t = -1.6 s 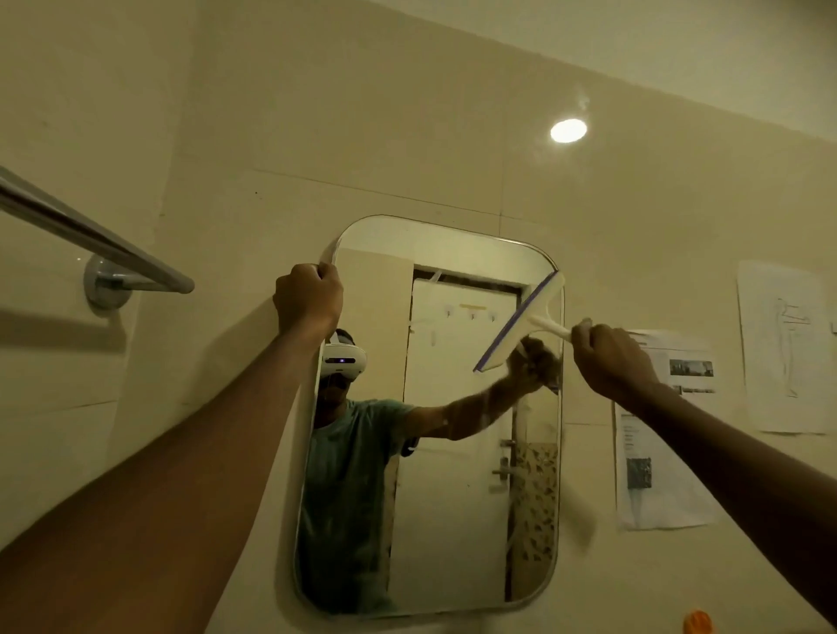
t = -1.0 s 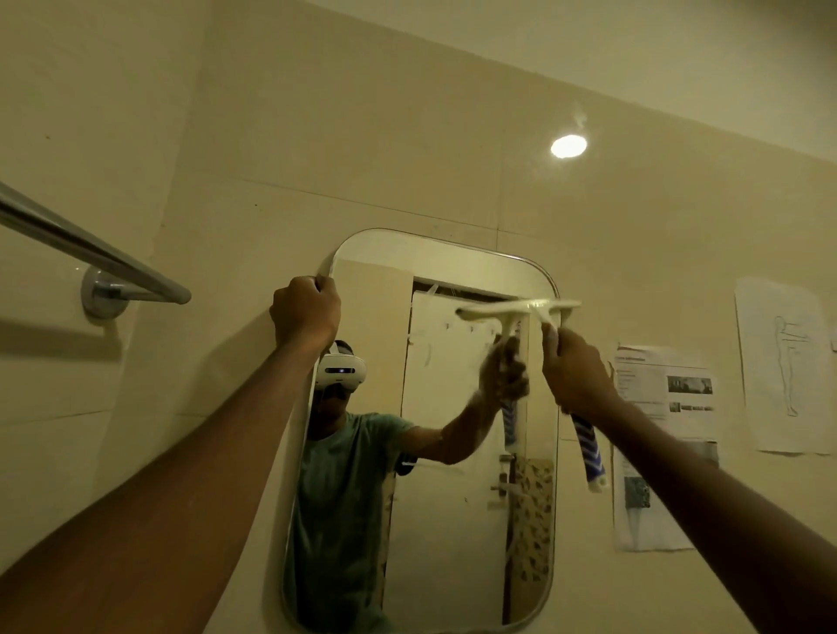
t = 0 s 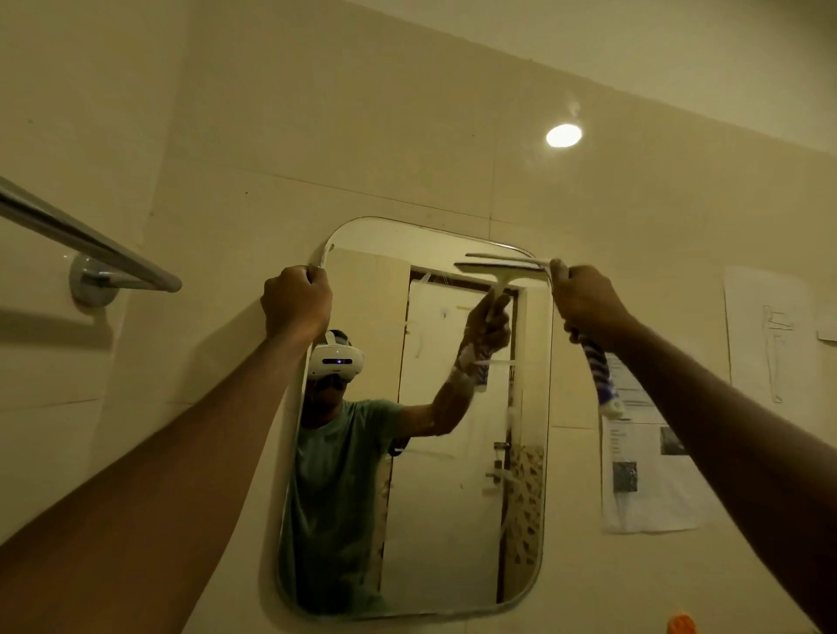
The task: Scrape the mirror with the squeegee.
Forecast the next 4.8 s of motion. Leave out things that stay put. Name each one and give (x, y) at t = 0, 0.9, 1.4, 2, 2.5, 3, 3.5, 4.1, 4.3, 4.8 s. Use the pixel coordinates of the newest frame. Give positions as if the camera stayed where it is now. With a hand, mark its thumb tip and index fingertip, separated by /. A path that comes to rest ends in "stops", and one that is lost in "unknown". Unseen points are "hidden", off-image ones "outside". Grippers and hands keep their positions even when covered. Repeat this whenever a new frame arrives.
white squeegee with blue striped handle: (557, 276) (505, 324) (478, 271) (452, 274) (442, 240) (425, 266) (407, 381) (399, 435) (437, 336) (451, 349)
left hand: (312, 260)/(319, 287) (311, 263)/(319, 300) (307, 267)/(307, 300) (289, 247)/(317, 280) (282, 244)/(313, 280) (274, 250)/(320, 285) (281, 248)/(323, 286) (288, 257)/(319, 293) (292, 262)/(317, 294) (300, 277)/(312, 313)
right hand: (551, 262)/(551, 298) (499, 312)/(489, 347) (470, 255)/(468, 286) (446, 267)/(442, 289) (435, 228)/(434, 248) (421, 254)/(417, 291) (394, 389)/(395, 416) (384, 443)/(387, 471) (434, 324)/(425, 361) (448, 342)/(439, 384)

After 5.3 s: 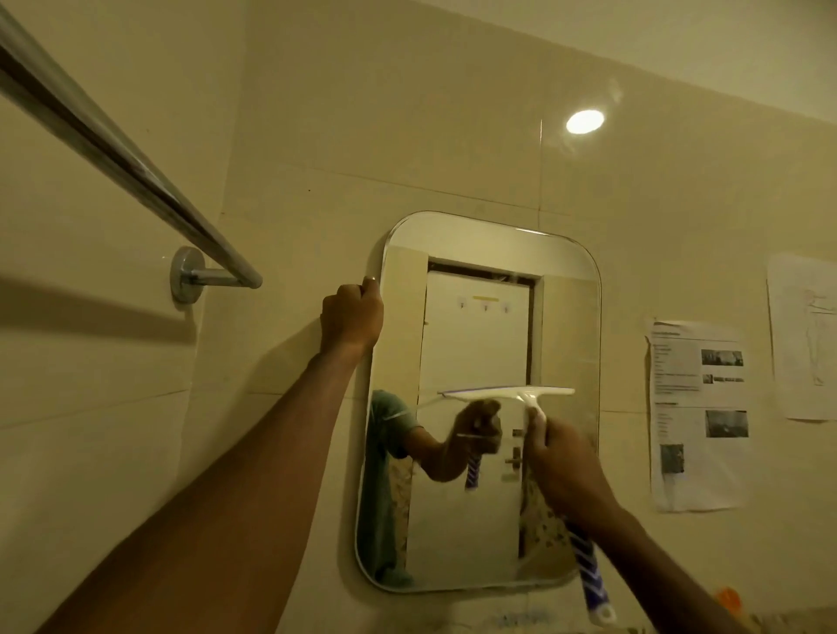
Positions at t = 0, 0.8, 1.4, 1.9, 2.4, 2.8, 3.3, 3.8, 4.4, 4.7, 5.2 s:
white squeegee with blue striped handle: (534, 409) (600, 358) (577, 406) (517, 470) (474, 504) (441, 435) (520, 414) (574, 409) (599, 431) (578, 562) (555, 440)
left hand: (365, 275)/(376, 311) (368, 306)/(375, 332) (367, 310)/(375, 339) (366, 320)/(375, 343) (365, 324)/(374, 349) (356, 316)/(373, 341) (368, 332)/(373, 356) (366, 347)/(377, 371) (365, 354)/(373, 376) (364, 360)/(372, 384) (362, 361)/(368, 386)
right hand: (528, 409)/(518, 448) (598, 353)/(590, 389) (577, 406)/(565, 442) (519, 468)/(501, 507) (472, 512)/(455, 541) (431, 453)/(426, 464) (520, 411)/(506, 446) (575, 407)/(565, 447) (599, 429)/(583, 463) (580, 565)/(570, 613) (554, 442)/(537, 474)

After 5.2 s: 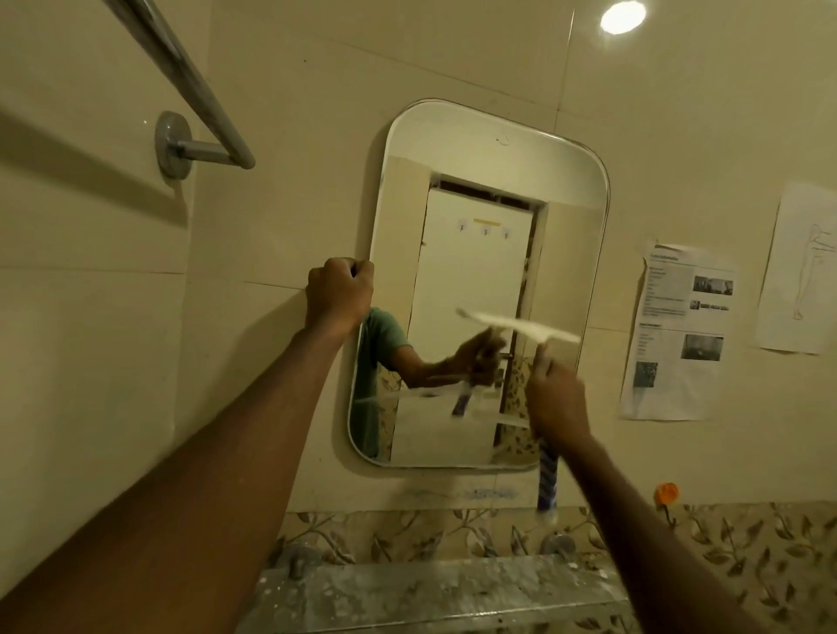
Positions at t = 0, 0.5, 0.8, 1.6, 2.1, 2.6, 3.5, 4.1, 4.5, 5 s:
white squeegee with blue striped handle: (541, 346) (524, 354) (497, 440) (460, 364) (436, 382) (494, 392) (525, 461) (520, 463) (528, 335) (565, 410)
left hand: (360, 258)/(365, 284) (359, 263)/(363, 293) (358, 277)/(362, 312) (359, 280)/(363, 312) (357, 280)/(359, 312) (359, 283)/(365, 312) (353, 295)/(364, 320) (355, 293)/(361, 323) stops
right hand: (540, 348)/(521, 375) (524, 354)/(506, 387) (498, 442)/(480, 477) (460, 366)/(444, 390) (438, 385)/(420, 408) (495, 398)/(475, 429) (527, 463)/(513, 500) (522, 464)/(506, 499) (531, 334)/(514, 370) (566, 408)/(544, 433)

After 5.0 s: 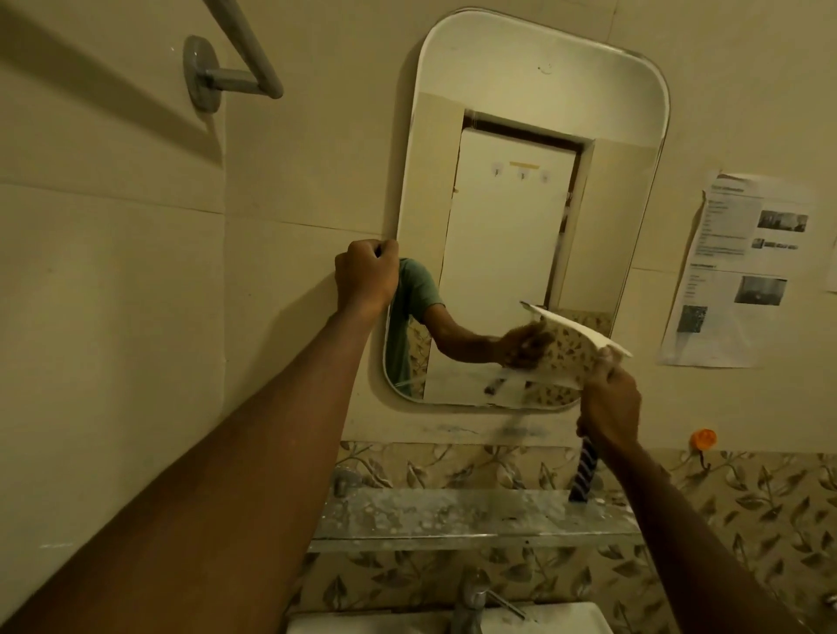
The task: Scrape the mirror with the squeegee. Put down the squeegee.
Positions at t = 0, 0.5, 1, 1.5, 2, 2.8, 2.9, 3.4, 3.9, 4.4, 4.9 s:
white squeegee with blue striped handle: (603, 352) (494, 394) (431, 409) (438, 404) (456, 404) (553, 423) (561, 426) (641, 447) (718, 455) outside outside
left hand: (387, 238)/(395, 267) (389, 238)/(392, 272) (390, 238)/(394, 270) (383, 274)/(395, 302) (396, 273)/(398, 288) (420, 287)/(395, 285) (429, 291)/(402, 285) (501, 338)/(447, 306) (609, 416)/(587, 371) outside/(804, 531) outside
right hand: (604, 349)/(579, 375) (489, 406)/(482, 434) (431, 413)/(449, 418) (443, 410)/(457, 412) (460, 406)/(472, 414) (561, 428)/(573, 437) (569, 431)/(583, 441) (648, 460)/(662, 473) (721, 455)/(711, 491) outside outside

